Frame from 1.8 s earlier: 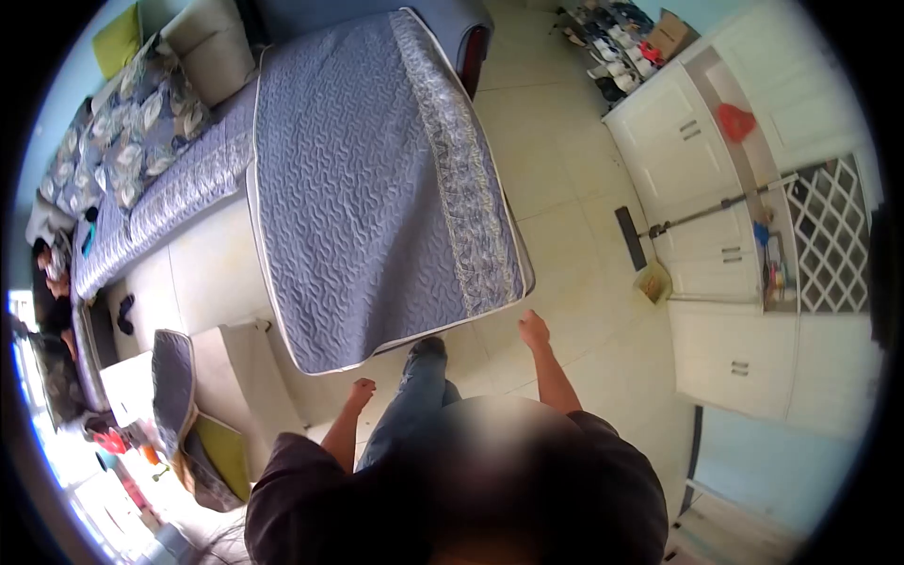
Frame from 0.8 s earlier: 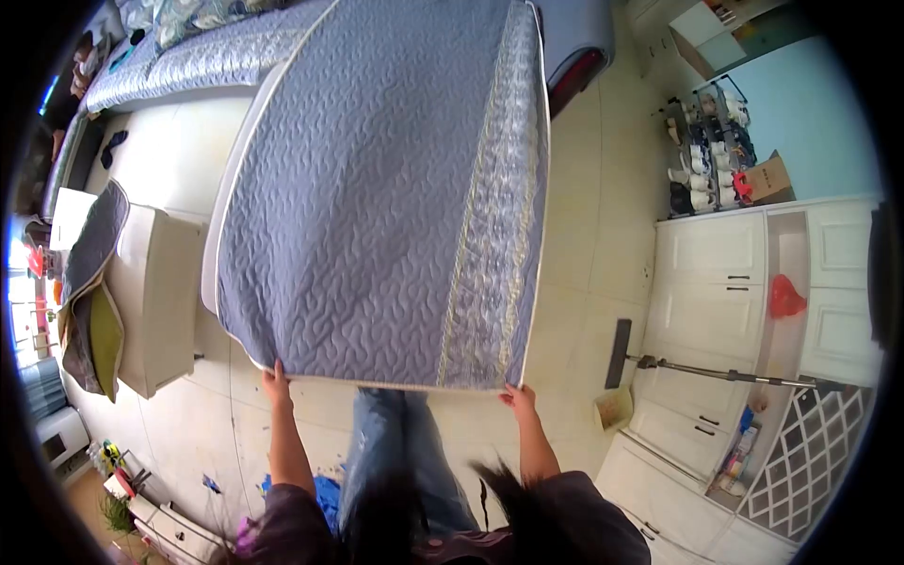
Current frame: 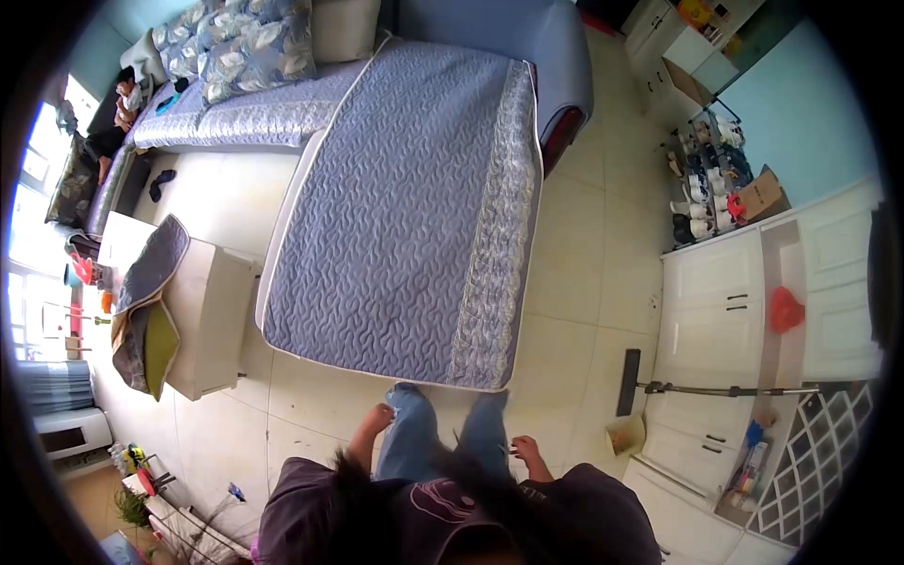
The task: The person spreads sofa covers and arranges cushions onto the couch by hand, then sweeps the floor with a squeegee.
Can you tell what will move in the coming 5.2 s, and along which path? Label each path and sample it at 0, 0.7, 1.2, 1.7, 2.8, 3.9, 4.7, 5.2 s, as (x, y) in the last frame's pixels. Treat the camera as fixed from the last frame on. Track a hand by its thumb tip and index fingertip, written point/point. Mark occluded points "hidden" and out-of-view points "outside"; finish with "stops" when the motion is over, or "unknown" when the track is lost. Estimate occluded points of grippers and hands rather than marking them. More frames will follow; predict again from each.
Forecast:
long purple quilted sofa cover with lace trim: (412, 177) (412, 177) (412, 177) (412, 177) (463, 83) (476, 117) (473, 112) (473, 103)
left hand: (392, 412)/(392, 415) (575, 301)/(569, 303) (529, 212)/(521, 216) (566, 33)/(551, 23) (496, 68)/(484, 61) (533, 85)/(532, 86) (531, 78)/(531, 83) (529, 72)/(528, 74)
right hand: (513, 440)/(512, 440) (663, 378)/(662, 383) (662, 159)/(660, 163) (636, 109)/(635, 112) (510, 47)/(499, 46) (535, 68)/(535, 72) (530, 71)/(531, 77) (530, 63)/(529, 69)

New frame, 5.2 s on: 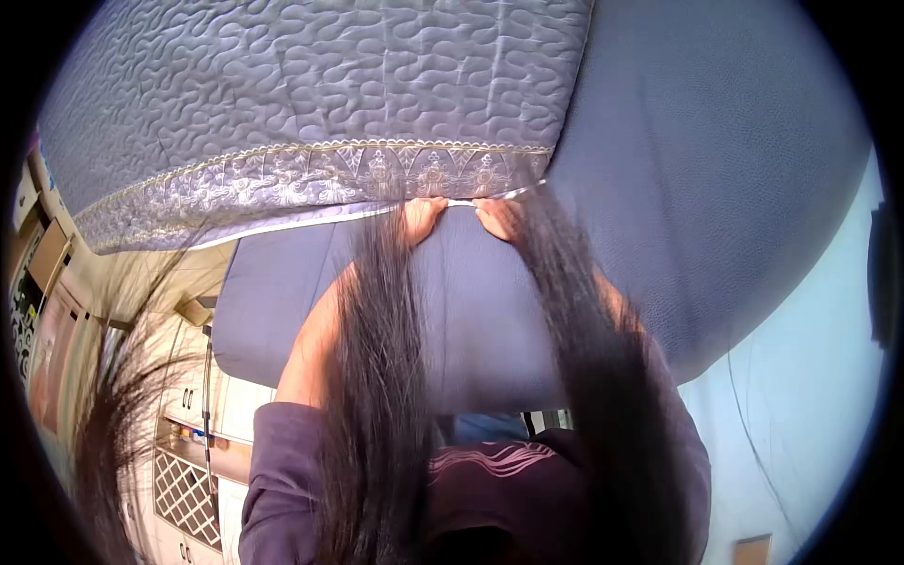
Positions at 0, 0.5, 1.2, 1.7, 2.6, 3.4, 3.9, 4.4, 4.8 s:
long purple quilted sofa cover with lace trim: (268, 82) (269, 85) (267, 78) (276, 90) (232, 101) (233, 107) (236, 104) (235, 107) (199, 122)
left hand: (439, 212)/(443, 204) (457, 206)/(441, 205) (512, 215)/(512, 204) (505, 198)/(501, 192) (310, 226)/(314, 213) (313, 214)/(315, 215) (320, 221)/(320, 217) (329, 213)/(331, 203) (246, 237)/(257, 224)
right hand: (480, 216)/(473, 206) (480, 208)/(481, 206) (512, 213)/(514, 206) (506, 194)/(511, 195) (353, 225)/(353, 212) (353, 219)/(360, 198) (350, 215)/(373, 201) (338, 202)/(369, 199) (273, 231)/(276, 222)

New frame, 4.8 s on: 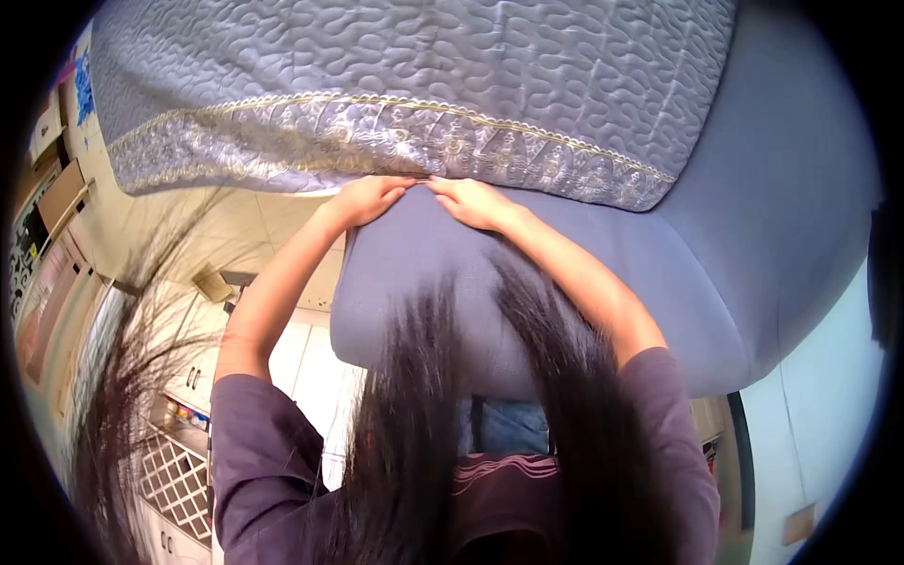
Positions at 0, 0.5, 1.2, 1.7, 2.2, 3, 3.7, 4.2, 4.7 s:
long purple quilted sofa cover with lace trim: (374, 42) (323, 49) (323, 53) (344, 61) (272, 61) (174, 67) (188, 35) (223, 26) outside
left hand: (402, 195)/(411, 185) (350, 192)/(362, 175) (352, 181)/(360, 174) (348, 172)/(355, 159) (219, 172)/(229, 167) (144, 200)/(148, 195) (109, 156)/(104, 157) (95, 158)/(96, 163) (112, 191)/(116, 182)
right hand: (441, 196)/(438, 188) (380, 191)/(389, 181) (366, 177)/(385, 178) (360, 174)/(389, 175) (353, 173)/(380, 173) (176, 241)/(184, 231) (228, 295)/(232, 297) (189, 289)/(193, 285) (168, 302)/(172, 305)

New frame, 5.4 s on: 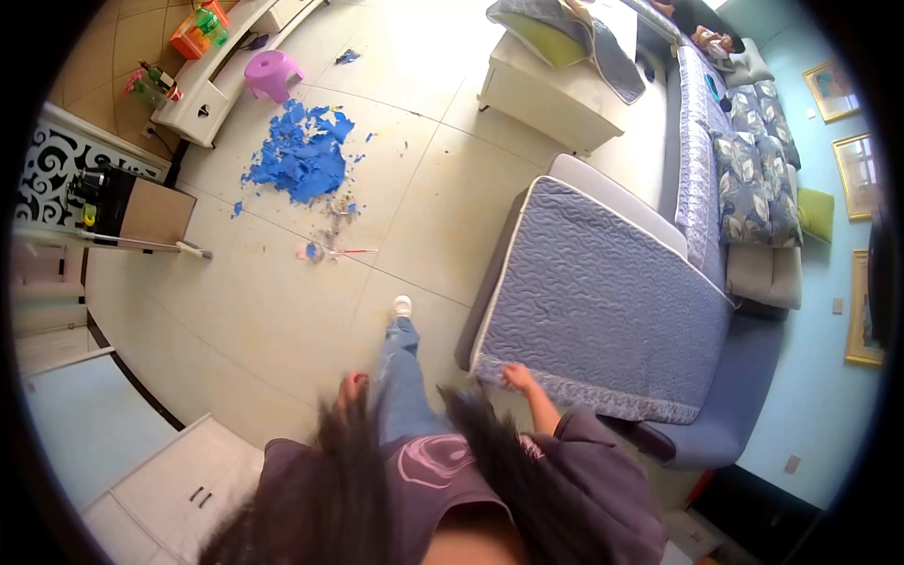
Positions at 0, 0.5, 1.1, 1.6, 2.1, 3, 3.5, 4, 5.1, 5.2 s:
short purple quilted sofa cover with tan underside: (572, 25) (572, 25) (572, 25) (572, 21) (576, 24) (712, 96) (621, 201) (784, 270) (624, 271) (624, 270)
left hand: (361, 376)/(365, 375) (411, 240)/(418, 243) (535, 45)/(538, 48) outside outside outside/(696, 2) (696, 129)/(693, 131) (775, 121)/(780, 128) (623, 180)/(627, 184) (619, 191)/(628, 189)
right hand: (502, 368)/(501, 371) (535, 374)/(540, 376) (589, 45)/(586, 48) (585, 7)/(598, 5) (619, 1)/(620, 5) (815, 254)/(811, 258) (665, 378)/(662, 379) (753, 450)/(752, 455) (606, 218)/(613, 233) (613, 228)/(625, 242)

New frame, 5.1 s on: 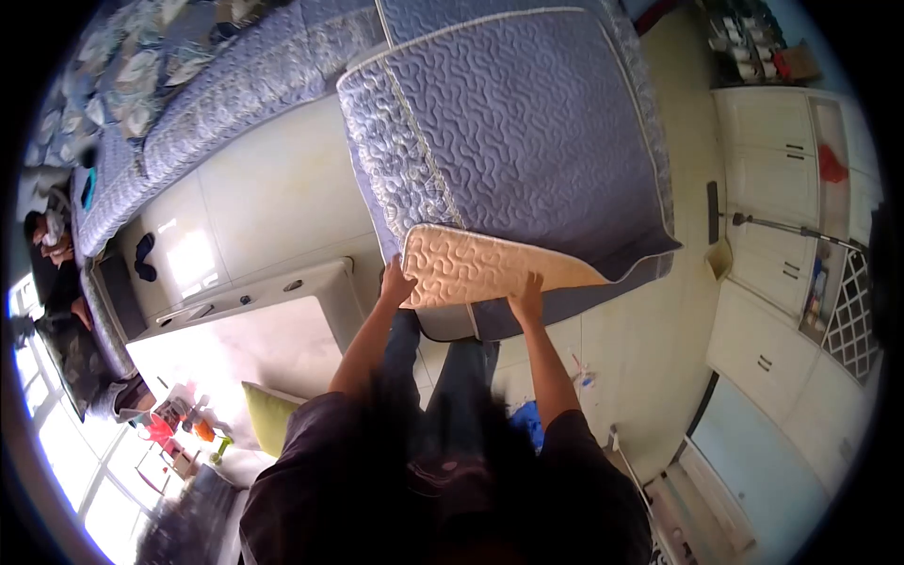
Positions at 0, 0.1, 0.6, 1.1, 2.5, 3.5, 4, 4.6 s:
long purple quilted sofa cover with lace trim: (508, 6) (508, 6) (508, 6) (508, 6) (508, 6) (508, 6) (508, 6) (615, 221)
short purple quilted sofa cover with tan underside: (501, 162) (489, 154) (480, 177) (464, 164) (511, 217) (513, 228) (542, 234) (494, 210)
left hand: (417, 281)/(404, 260) (423, 263)/(397, 244) (406, 306)/(405, 294) (352, 196)/(356, 198) (440, 312)/(430, 314) (483, 339)/(487, 318) (601, 314)/(594, 300) (543, 290)/(539, 285)
right hand: (514, 289)/(529, 272) (515, 268)/(522, 241) (485, 335)/(475, 328) (493, 348)/(492, 342) (505, 348)/(517, 339) (553, 326)/(554, 325) (615, 306)/(613, 299) (570, 311)/(563, 308)

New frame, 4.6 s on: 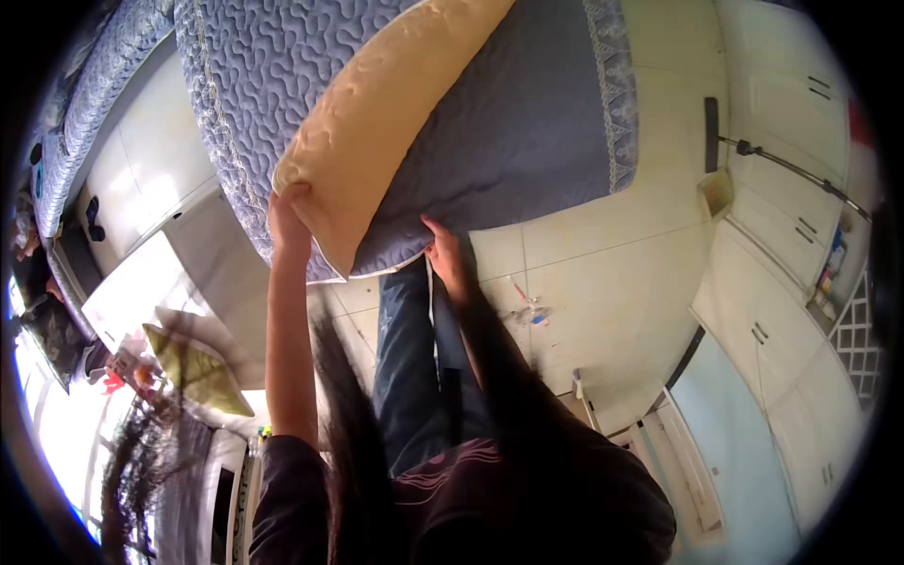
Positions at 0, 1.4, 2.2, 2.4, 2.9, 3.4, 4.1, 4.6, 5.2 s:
short purple quilted sofa cover with tan underside: (318, 92) (287, 109) (264, 97) (275, 107) (275, 107) (275, 107) (338, 66) (335, 32) (339, 21)
left hand: (298, 187)/(303, 179) (266, 355)/(276, 328) (549, 244)/(550, 221) (546, 206)/(551, 199) (408, 238)/(409, 231) (340, 191)/(340, 187) outside (333, 59)/(294, 28) outside
right hand: (430, 223)/(426, 220) (573, 27)/(551, 13) unknown

